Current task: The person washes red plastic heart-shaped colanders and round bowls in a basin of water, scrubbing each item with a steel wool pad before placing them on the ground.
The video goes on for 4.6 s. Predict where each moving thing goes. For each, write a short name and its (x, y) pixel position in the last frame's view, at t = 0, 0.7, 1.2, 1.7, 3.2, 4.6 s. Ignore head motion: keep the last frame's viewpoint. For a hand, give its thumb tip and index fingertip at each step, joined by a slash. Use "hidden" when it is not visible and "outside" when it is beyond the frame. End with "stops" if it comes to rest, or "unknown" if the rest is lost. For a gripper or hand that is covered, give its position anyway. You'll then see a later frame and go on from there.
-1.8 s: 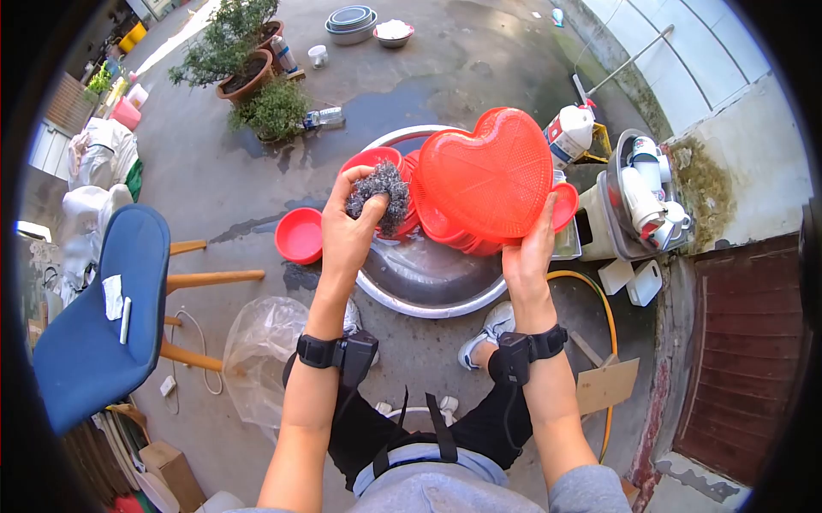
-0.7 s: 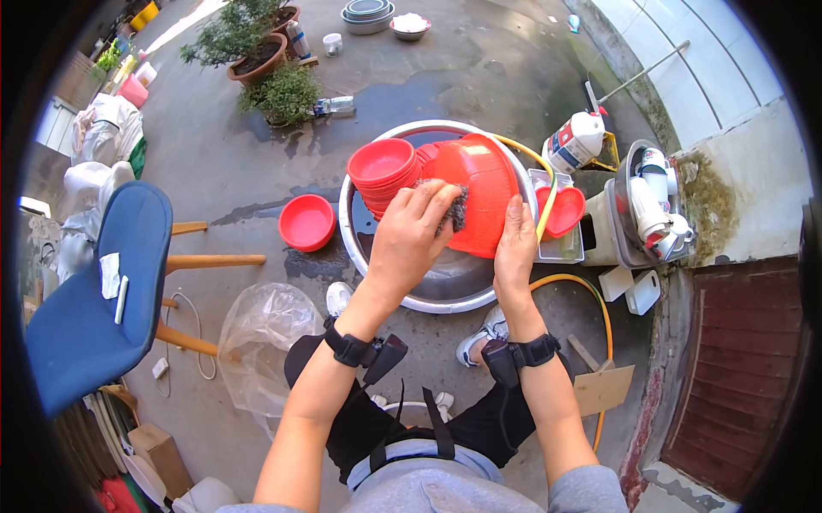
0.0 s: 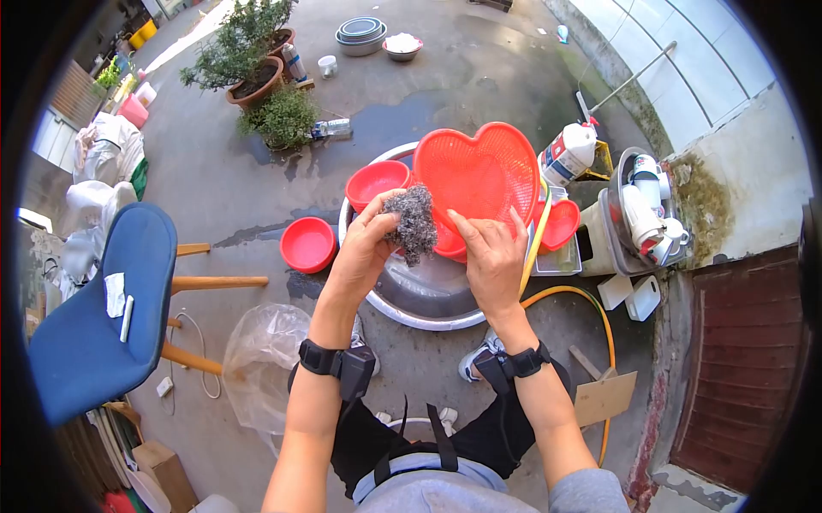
steel wool pad: (411, 222) (401, 218) (405, 220) (433, 214) (416, 219) (466, 218)
red heart-shaped colander: (475, 180) (433, 175) (470, 176) (446, 196) (424, 209) (443, 220)
left hand: (402, 214)/(409, 194) (403, 220)/(397, 200) (402, 223)/(403, 195) (435, 229)/(431, 186) (413, 225)/(413, 205) (429, 235)/(425, 224)
right hand: (471, 237)/(454, 213) (454, 249)/(445, 215) (485, 229)/(484, 200) (471, 252)/(493, 199) (460, 257)/(470, 212) (461, 233)/(479, 202)

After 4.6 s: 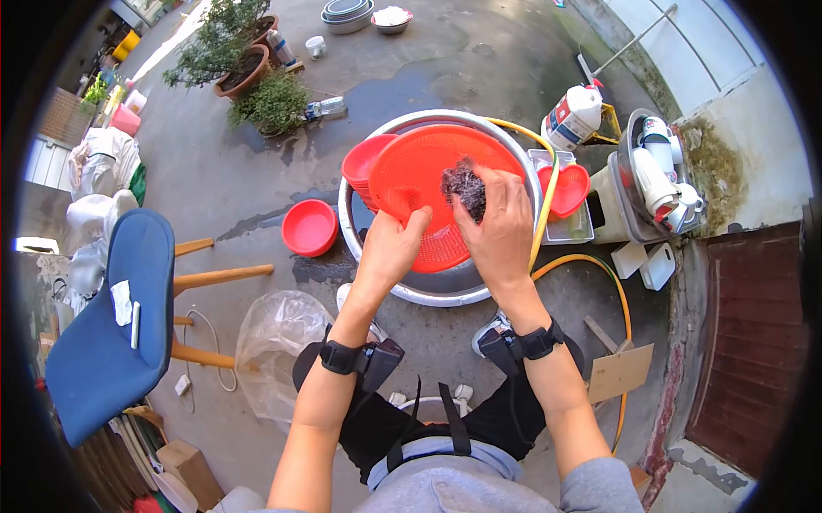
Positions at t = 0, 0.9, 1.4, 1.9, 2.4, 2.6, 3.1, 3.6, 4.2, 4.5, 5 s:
steel wool pad: (464, 189) (477, 181) (430, 194) (460, 185) (441, 265) (439, 265) (450, 260) (453, 262) (448, 257) (444, 236) (445, 193)
red heart-shaped colander: (439, 192) (450, 198) (470, 202) (433, 203) (412, 264) (414, 257) (430, 257) (429, 259) (403, 235) (407, 194) (387, 166)
left hand: (425, 210)/(421, 198) (448, 215)/(440, 196) (450, 216)/(441, 210) (432, 210)/(415, 199) (396, 266)/(385, 270) (396, 262)/(385, 258) (417, 262)/(407, 262) (418, 260)/(407, 266) (384, 253)/(371, 236) (371, 220)/(356, 190) (365, 199)/(353, 177)
right hand: (460, 205)/(476, 170) (471, 187)/(489, 168) (447, 202)/(437, 173) (468, 197)/(470, 166) (446, 272)/(447, 252) (442, 274)/(446, 257) (452, 270)/(455, 254) (449, 265)/(461, 259) (436, 259)/(451, 248) (441, 230)/(458, 217) (444, 194)/(459, 165)

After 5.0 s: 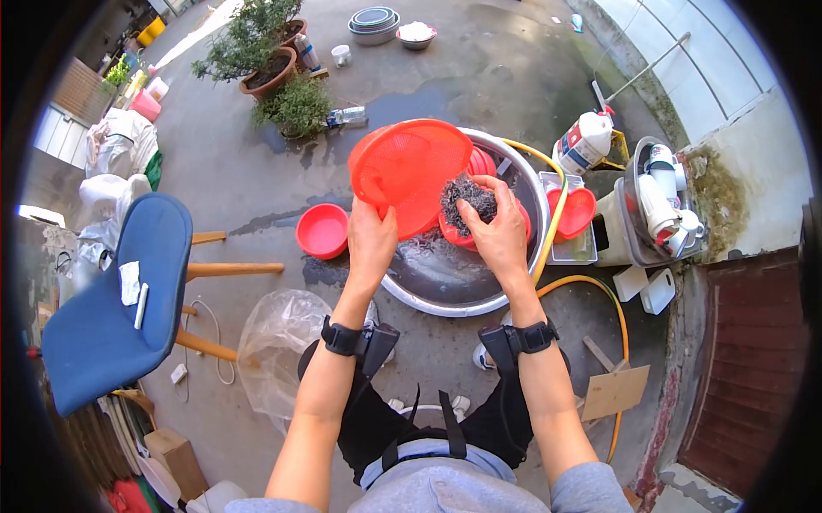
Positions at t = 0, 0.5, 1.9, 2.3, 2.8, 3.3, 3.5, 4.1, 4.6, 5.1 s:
steel wool pad: (466, 203) (452, 199) (475, 177) (467, 200) (459, 211) (452, 221) stops
red heart-shaped colander: (411, 176) (420, 179) (400, 175) (395, 167) (424, 167) (415, 164) (428, 165) (439, 171) (408, 150) (388, 140)
red heart-shaped bowl: (570, 212) (570, 212) (570, 212) (570, 212) (570, 212) (572, 213) (574, 220) (573, 193) (499, 178) (479, 190)
left hand: (389, 204)/(379, 182) (407, 207)/(400, 192) (402, 186)/(365, 177) (400, 183)/(377, 177) (425, 183)/(408, 173) (413, 182)/(396, 177) (428, 183)/(410, 174) (432, 186)/(418, 177) (383, 185)/(374, 162) (377, 186)/(348, 145)
right hand: (463, 205)/(478, 179) (448, 204)/(466, 174) (477, 191)/(492, 161) (460, 209)/(473, 181) (561, 221)/(572, 211) (568, 241)/(568, 237) (582, 236)/(582, 232) (599, 187)/(604, 187) (553, 186)/(542, 187) (548, 178)/(538, 165)

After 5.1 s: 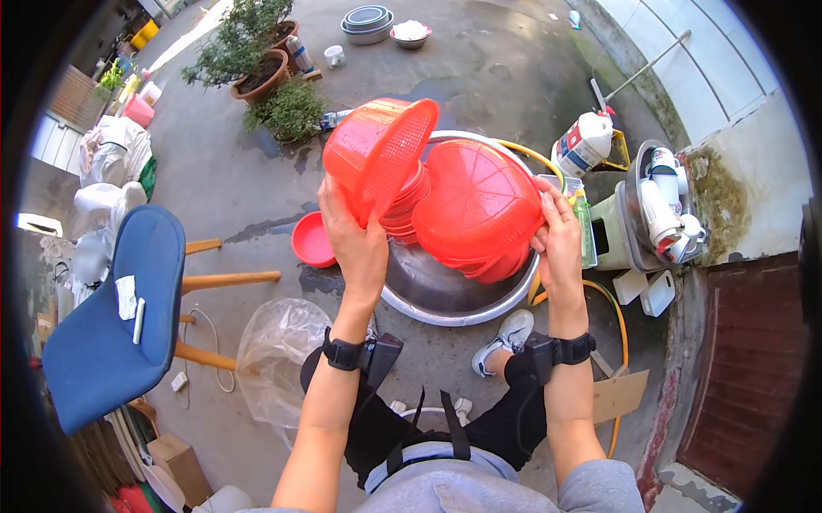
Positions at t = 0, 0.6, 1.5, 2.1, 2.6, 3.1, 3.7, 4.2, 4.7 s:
red heart-shaped colander: (380, 156) (438, 185) (421, 178) hidden hidden hidden hidden hidden hidden
red heart-shaped colander: (462, 227) (462, 227) (462, 227) (462, 227) (462, 227) (414, 264) (413, 191) (451, 153) (464, 160)
red heart-shaped bowl: (477, 203) (479, 225) (487, 189) (459, 199) (503, 170) (525, 165) (550, 161) (540, 171) hidden
left hand: (369, 205)/(337, 164) (421, 221)/(403, 185) (417, 202)/(417, 196) (434, 211)/(423, 197) (417, 248)/(401, 251) (406, 256)/(408, 264) (384, 205)/(390, 208) (404, 212)/(414, 200) (424, 225)/(445, 210)
right hand: (550, 194)/(539, 179) (544, 195)/(532, 178) (534, 193)/(531, 189) (506, 191)/(534, 175) (522, 194)/(517, 190) (544, 192)/(536, 188) (550, 189)/(548, 188) (515, 201)/(517, 193) (484, 211)/(476, 200)

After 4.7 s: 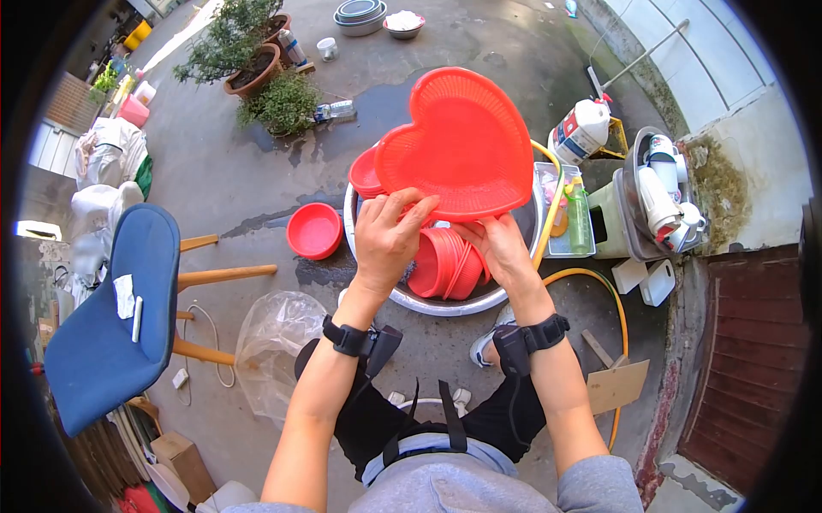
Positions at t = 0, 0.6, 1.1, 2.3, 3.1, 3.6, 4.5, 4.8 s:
red heart-shaped colander: (456, 147) (424, 168) (396, 170) (403, 170) (448, 167) (387, 198) (444, 213) (476, 189)
red heart-shaped bowl: hidden hidden hidden (501, 154) (550, 176) (499, 226) (520, 230) (520, 230)
left hand: (413, 213)/(434, 198) (391, 179)/(369, 158) (395, 193)/(380, 175) (400, 192)/(390, 188) (404, 189)/(401, 193) (374, 206)/(369, 209) (434, 231)/(428, 231) (408, 273)/(412, 265)
right hand: (476, 198)/(468, 187) (471, 203)/(466, 190) (456, 209)/(463, 173) (480, 189)/(499, 158) (560, 205)/(551, 196) (530, 233)/(539, 226) (479, 218)/(475, 218) (500, 210)/(526, 198)

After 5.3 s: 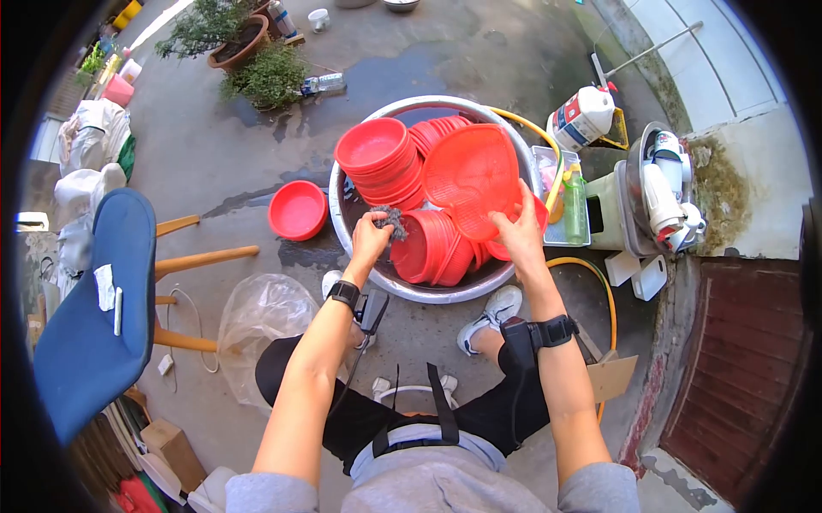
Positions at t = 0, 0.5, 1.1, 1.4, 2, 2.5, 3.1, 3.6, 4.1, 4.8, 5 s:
steel wool pad: (389, 222) (430, 178) (462, 210) (453, 204) (437, 184) (422, 186) (399, 184) (393, 179) (400, 183) (355, 166) (363, 170)
red heart-shaped colander: (473, 178) (447, 180) (425, 178) (418, 181) (408, 188) (406, 195) (407, 195) (405, 195) (407, 197) (478, 159) (532, 169)
left hand: (391, 228)/(383, 217) (435, 192)/(419, 160) (445, 231)/(457, 208) (440, 221)/(454, 203) (433, 206)/(454, 170) (423, 202)/(426, 165) (409, 191)/(407, 175) (409, 188)/(406, 175) (414, 197)/(416, 183) (361, 152)/(344, 141) (369, 159)/(352, 146)
right hand: (489, 212)/(521, 184) (473, 223)/(491, 177) (467, 229)/(477, 177) (465, 232)/(476, 175) (458, 234)/(473, 175) (454, 237)/(473, 172) (452, 239)/(471, 173) (450, 242)/(470, 179) (452, 241)/(474, 175) (502, 205)/(535, 162) (549, 199)/(547, 194)

